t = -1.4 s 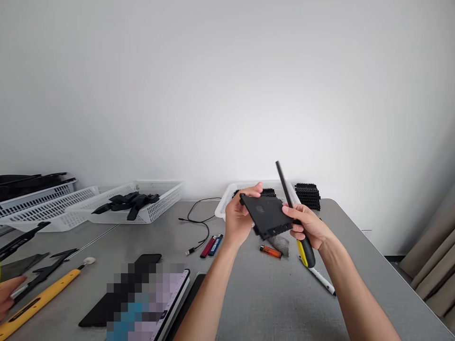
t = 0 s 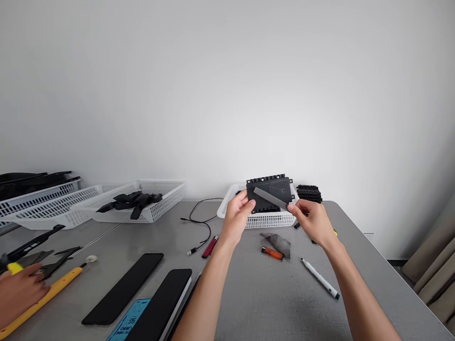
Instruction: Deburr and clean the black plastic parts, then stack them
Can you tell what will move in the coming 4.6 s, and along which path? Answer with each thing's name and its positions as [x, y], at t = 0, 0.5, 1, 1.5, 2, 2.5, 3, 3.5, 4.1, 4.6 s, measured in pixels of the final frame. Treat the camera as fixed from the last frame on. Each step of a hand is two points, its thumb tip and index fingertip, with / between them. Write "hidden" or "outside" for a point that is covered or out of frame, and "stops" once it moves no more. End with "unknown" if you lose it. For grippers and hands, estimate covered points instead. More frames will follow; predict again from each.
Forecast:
black plastic cover with toothed edges: [269, 193] [263, 191] [269, 194] [259, 195] [257, 198] [258, 199] [272, 204] [260, 202] [261, 206] [264, 207]
metal file with yellow and black handle: [295, 211] [300, 210] [298, 211] [308, 206] [314, 207] [310, 209] [304, 201] [299, 208] [304, 213] [307, 215]
left hand: [261, 199]/[261, 187] [258, 198]/[256, 185] [259, 198]/[259, 188] [256, 195]/[251, 191] [254, 196]/[249, 192] [253, 196]/[249, 193] [265, 203]/[262, 198] [256, 203]/[248, 196] [255, 207]/[250, 201] [256, 209]/[251, 203]
right hand: [289, 205]/[302, 220] [292, 205]/[303, 219] [291, 204]/[302, 219] [301, 201]/[311, 215] [304, 201]/[312, 214] [303, 203]/[309, 213] [284, 204]/[302, 211] [297, 198]/[301, 211] [289, 206]/[311, 217] [291, 207]/[312, 218]

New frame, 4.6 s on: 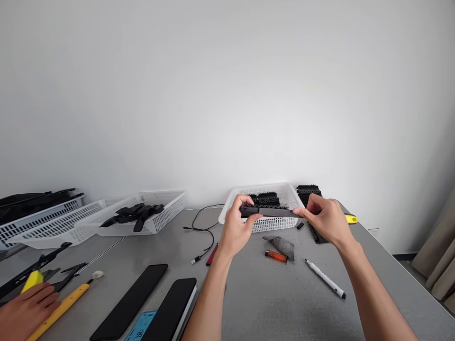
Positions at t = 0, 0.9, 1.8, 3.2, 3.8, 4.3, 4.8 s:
black plastic cover with toothed edges: [264, 210] [266, 209] [266, 204] [265, 216] [263, 216] [257, 207] [253, 204]
metal file with yellow and black handle: [307, 215] hidden [301, 213] [301, 220] [305, 215] [315, 206] [316, 232]
left hand: [258, 212]/[252, 207] [262, 204]/[256, 205] [262, 207]/[259, 207] [252, 218]/[252, 215] [250, 217]/[250, 215] [251, 203]/[244, 205] [247, 198]/[244, 192]

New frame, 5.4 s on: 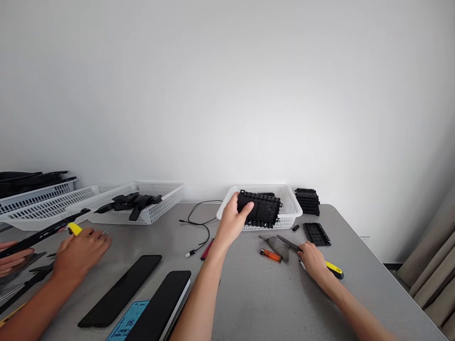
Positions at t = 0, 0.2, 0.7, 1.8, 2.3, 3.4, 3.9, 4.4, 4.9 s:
black plastic cover with toothed edges: [259, 209] [260, 211] [264, 226] [258, 204] [262, 210] [248, 207] [250, 208] [253, 211] [266, 214]
grey sandpaper piece: [277, 246] [277, 246] [277, 246] [272, 238] [278, 225] [291, 239] [270, 220] [283, 223] [274, 232]
left hand: [253, 201]/[250, 193] [255, 203]/[252, 193] [265, 214]/[259, 207] [253, 204]/[253, 199] [259, 200]/[263, 198] [233, 188]/[254, 197] [238, 189]/[257, 197] [246, 194]/[256, 198] [263, 201]/[265, 201]
right hand: [302, 253]/[300, 255] [302, 253]/[300, 255] [276, 219]/[271, 215] [272, 230]/[267, 230] [279, 208]/[276, 197] [289, 220]/[275, 207] [275, 230]/[262, 211] [288, 216]/[280, 200] [275, 226]/[270, 208]

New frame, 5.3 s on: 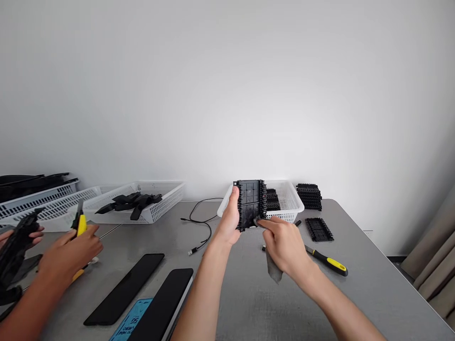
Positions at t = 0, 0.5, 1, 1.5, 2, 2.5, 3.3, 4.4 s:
black plastic cover with toothed edges: [250, 204] [268, 213] [258, 203] [265, 210] [267, 214] [256, 202] [273, 209] [268, 205]
grey sandpaper piece: [271, 254] [283, 213] [277, 240] [285, 220] [278, 228] [272, 251] [268, 229] [264, 227]
left hand: [234, 186]/[250, 187] [257, 198]/[266, 194] [243, 188]/[262, 189] [251, 193]/[266, 193] [258, 196]/[270, 195] [239, 186]/[260, 188] [264, 198]/[286, 202] [251, 191]/[272, 194]
right hand: [269, 229]/[257, 226] [291, 214]/[282, 193] [274, 229]/[264, 210] [297, 210]/[286, 191] [282, 222]/[272, 199] [271, 233]/[258, 221] [276, 217]/[264, 199] [270, 232]/[257, 214]

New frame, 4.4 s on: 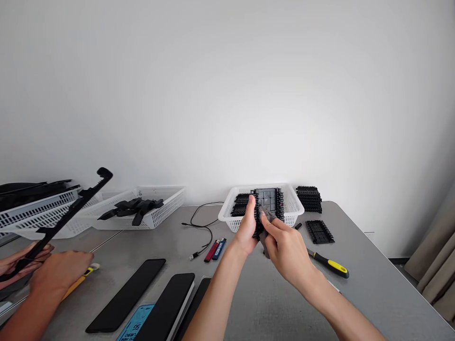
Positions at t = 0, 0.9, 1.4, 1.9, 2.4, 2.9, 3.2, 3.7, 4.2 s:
black plastic cover with toothed edges: [268, 208] [271, 220] [267, 208] [270, 218] [259, 210] [261, 216] [266, 219] [265, 222] [244, 213]
grey sandpaper piece: [265, 230] [277, 222] [260, 236] [277, 220] [272, 269] [285, 233] [289, 217] [287, 222] [293, 260]
left hand: [251, 195]/[272, 197] [267, 202]/[286, 205] [256, 198]/[272, 198] [262, 200]/[280, 203] [246, 194]/[266, 198] [264, 202]/[260, 198] [269, 202]/[265, 200] [271, 205]/[264, 201] [250, 196]/[243, 198]
right hand: [271, 235]/[257, 218] [288, 217]/[276, 195] [267, 240]/[253, 219] [289, 220]/[276, 197] [269, 246]/[250, 243] [287, 221]/[272, 208] [299, 211]/[287, 195] [291, 215]/[279, 203] [287, 234]/[275, 238]

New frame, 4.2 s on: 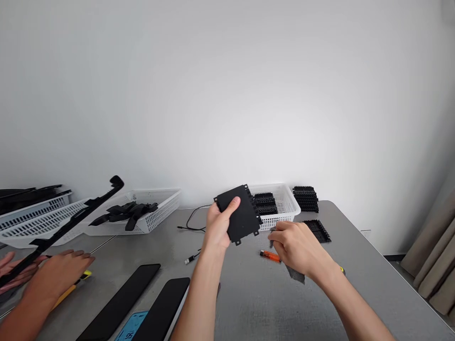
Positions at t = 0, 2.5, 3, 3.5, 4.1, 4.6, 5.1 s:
black plastic cover with toothed edges: [238, 214] [264, 226] [264, 224] [264, 222] [267, 229] [259, 215] [258, 200]
grey sandpaper piece: [288, 260] [276, 213] [290, 249] [267, 225] [279, 216] [272, 259] [285, 224]
left hand: [245, 197]/[238, 200] [252, 198]/[257, 198] unknown
right hand: [282, 234]/[270, 238] [281, 216]/[267, 205] [285, 229]/[265, 229] [272, 230]/[255, 220] [283, 214]/[269, 201] [267, 251]/[248, 254] [293, 204]/[284, 197]

